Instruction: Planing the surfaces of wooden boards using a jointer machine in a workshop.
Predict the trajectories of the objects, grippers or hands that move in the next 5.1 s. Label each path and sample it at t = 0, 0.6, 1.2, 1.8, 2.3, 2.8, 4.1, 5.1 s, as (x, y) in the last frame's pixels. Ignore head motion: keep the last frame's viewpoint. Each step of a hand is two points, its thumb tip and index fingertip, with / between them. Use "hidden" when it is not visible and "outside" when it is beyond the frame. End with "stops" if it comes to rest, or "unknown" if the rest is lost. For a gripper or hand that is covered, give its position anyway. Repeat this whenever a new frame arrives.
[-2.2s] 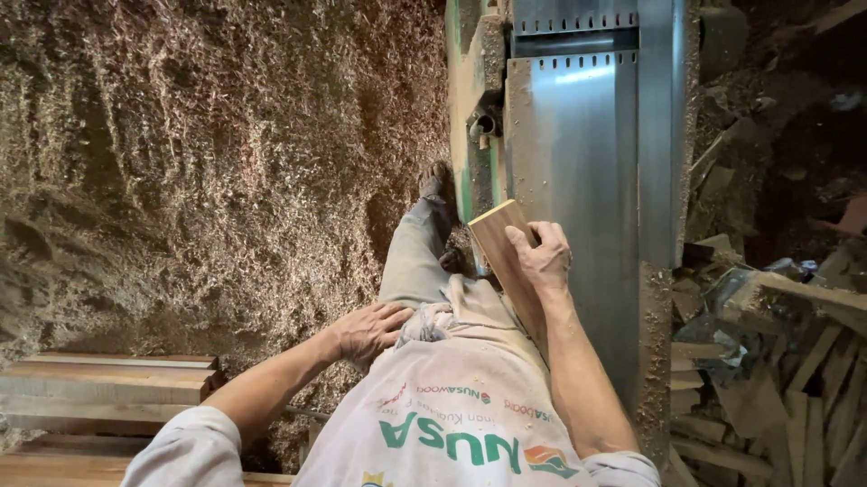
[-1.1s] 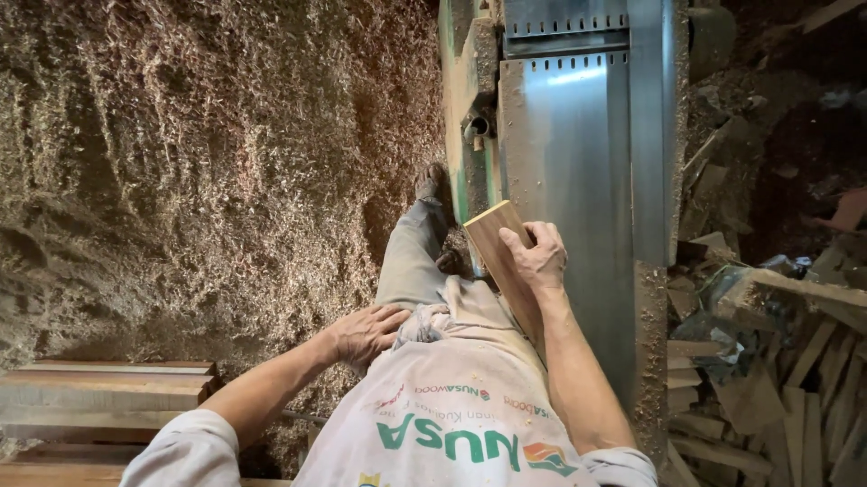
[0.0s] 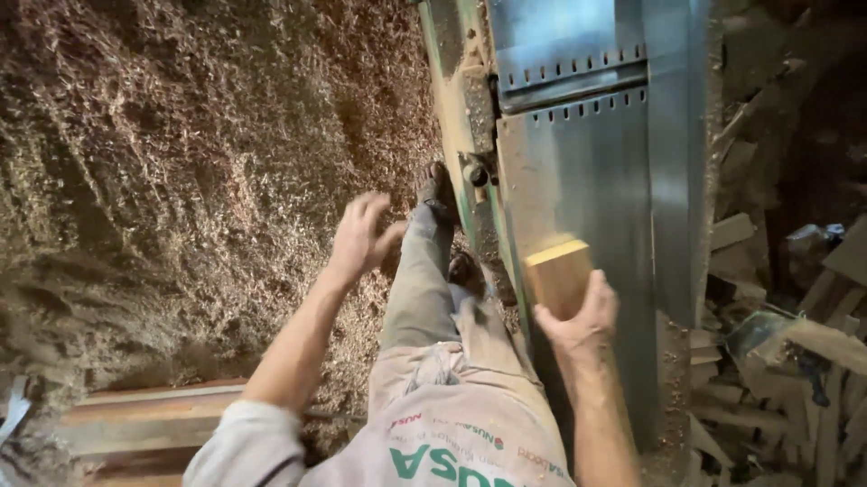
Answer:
wooden board: (574, 331) (628, 254) (633, 244) (633, 235) (628, 238) (640, 234) (683, 143) (683, 143)
left hand: (407, 231)/(391, 200) (545, 81)/(528, 17) (546, 77)/(535, 16) (537, 79)/(528, 23) (533, 72)/(525, 23) (527, 79)/(519, 29) (526, 97)/(511, 29) (526, 95)/(511, 27)
right hand: (540, 311)/(599, 269) (579, 266)/(655, 241) (573, 271)/(647, 247) (573, 266)/(646, 241) (568, 270)/(642, 247) (573, 264)/(648, 244) (567, 53)/(607, 53) (580, 53)/(611, 45)

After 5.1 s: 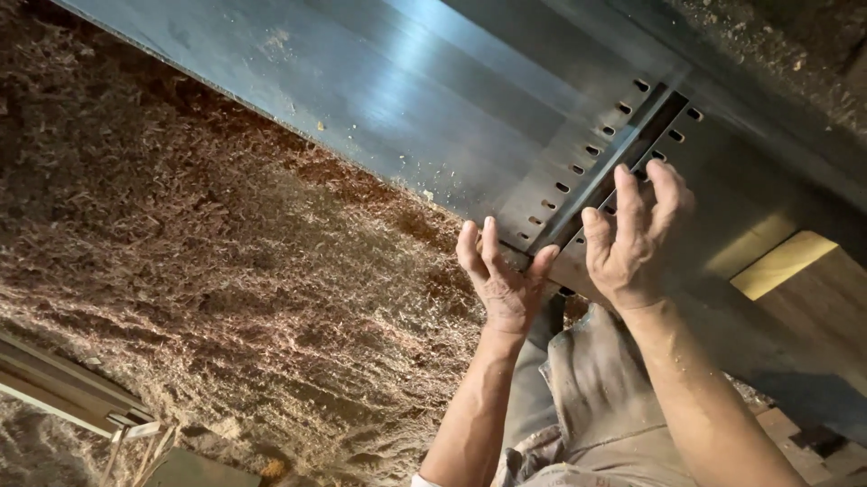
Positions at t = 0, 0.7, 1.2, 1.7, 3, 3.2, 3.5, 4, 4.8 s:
left hand: (560, 250)/(489, 220) (543, 246)/(483, 220) (551, 248)/(489, 218) (549, 246)/(461, 216) (557, 254)/(473, 212) (552, 258)/(468, 214) (550, 258)/(473, 218) (553, 259)/(471, 212) (549, 263)/(463, 220)
right hand: (586, 215)/(614, 166) (589, 211)/(607, 171) (578, 222)/(601, 179) (584, 218)/(599, 185) (571, 224)/(589, 179) (569, 224)/(584, 183) (573, 225)/(589, 187) (566, 226)/(580, 188) (568, 230)/(581, 193)

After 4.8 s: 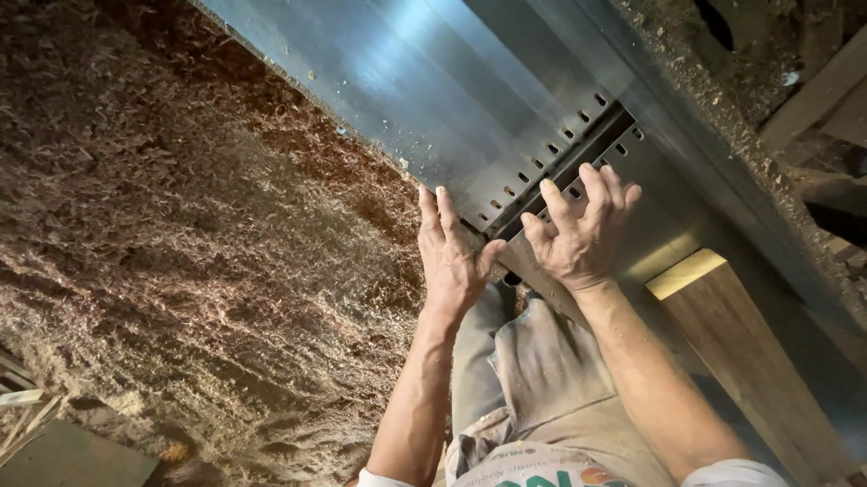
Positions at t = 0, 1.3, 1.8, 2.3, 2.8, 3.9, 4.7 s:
steel jointer cutter head: (558, 173) (556, 174) (558, 175) (561, 176) (565, 182) (562, 187) (557, 190)
left hand: (508, 241)/(438, 189) (504, 238)/(444, 187) (494, 229)/(447, 186) (498, 230)/(450, 187) (499, 231)/(454, 191) (502, 244)/(421, 199) (503, 243)/(413, 200)
right hand: (529, 214)/(545, 182) (517, 214)/(537, 182) (538, 212)/(564, 180) (542, 206)/(581, 164) (544, 214)/(569, 174) (525, 220)/(547, 186) (525, 219)/(545, 188)

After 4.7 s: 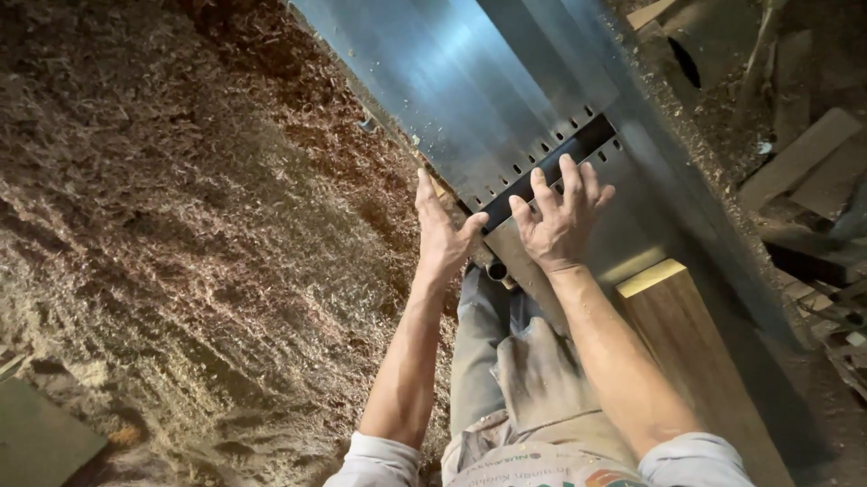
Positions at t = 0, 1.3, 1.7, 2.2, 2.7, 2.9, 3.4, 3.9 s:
right hand: (515, 198)/(536, 172) (521, 197)/(538, 166) (523, 195)/(536, 172) (526, 194)/(542, 180) (529, 191)/(543, 179) (529, 191)/(544, 179) (536, 186)/(568, 160) (532, 184)/(560, 152)

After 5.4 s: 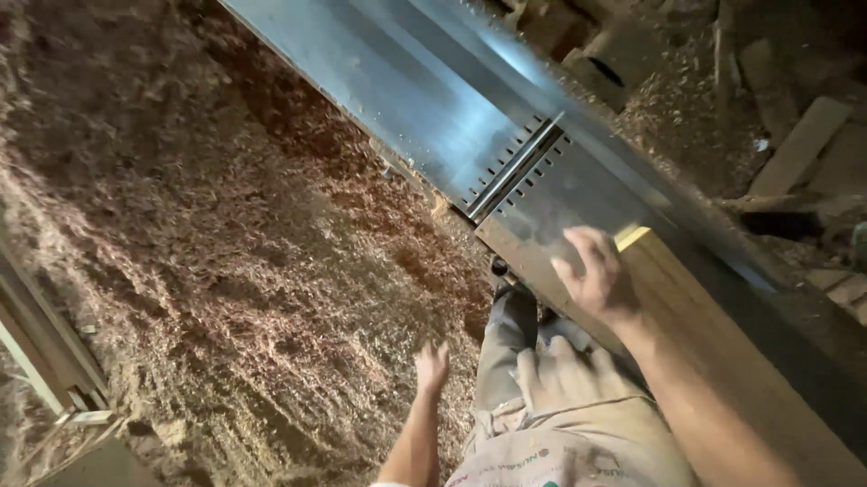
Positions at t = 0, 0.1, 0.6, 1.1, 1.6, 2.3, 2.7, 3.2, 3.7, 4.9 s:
wooden board: (732, 358) (732, 358) (705, 336) (686, 313) (688, 317) (688, 334) (646, 350) (630, 357) (643, 356) (754, 428)
left hand: (448, 342)/(433, 342) (461, 383)/(447, 381) (484, 378)/(487, 379) (538, 362)/(519, 344) (679, 327)/(665, 328) (673, 338)/(647, 326) (664, 433)/(624, 394) (643, 442)/(613, 408) (662, 461)/(625, 415) (705, 377)/(681, 362)
right hand: (557, 259)/(568, 234) (606, 290)/(624, 266) (760, 424)/(827, 380) (754, 445)/(813, 396) (758, 479)/(829, 419) (692, 359)/(713, 329) (697, 404)/(694, 371) (679, 437)/(684, 395) (712, 395)/(691, 374) (810, 455)/(830, 453)

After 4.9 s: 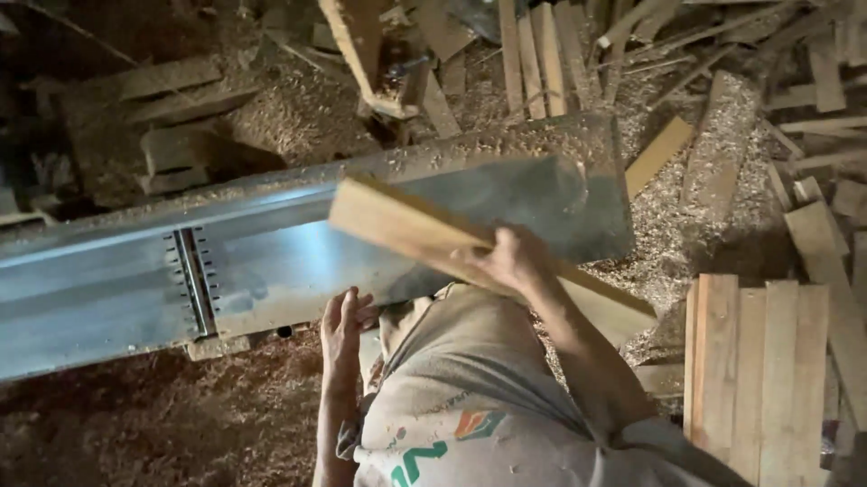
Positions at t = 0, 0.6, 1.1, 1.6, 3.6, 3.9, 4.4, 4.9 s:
chrome handwheel: hidden hidden outside outside hidden (62, 31) hidden hidden
left hand: (350, 292)/(357, 288) (374, 277)/(362, 266) (234, 345)/(224, 345) (113, 347)/(98, 376) (69, 349)/(97, 363) stops
right hand: (465, 261)/(494, 240) (548, 223)/(579, 213) unknown

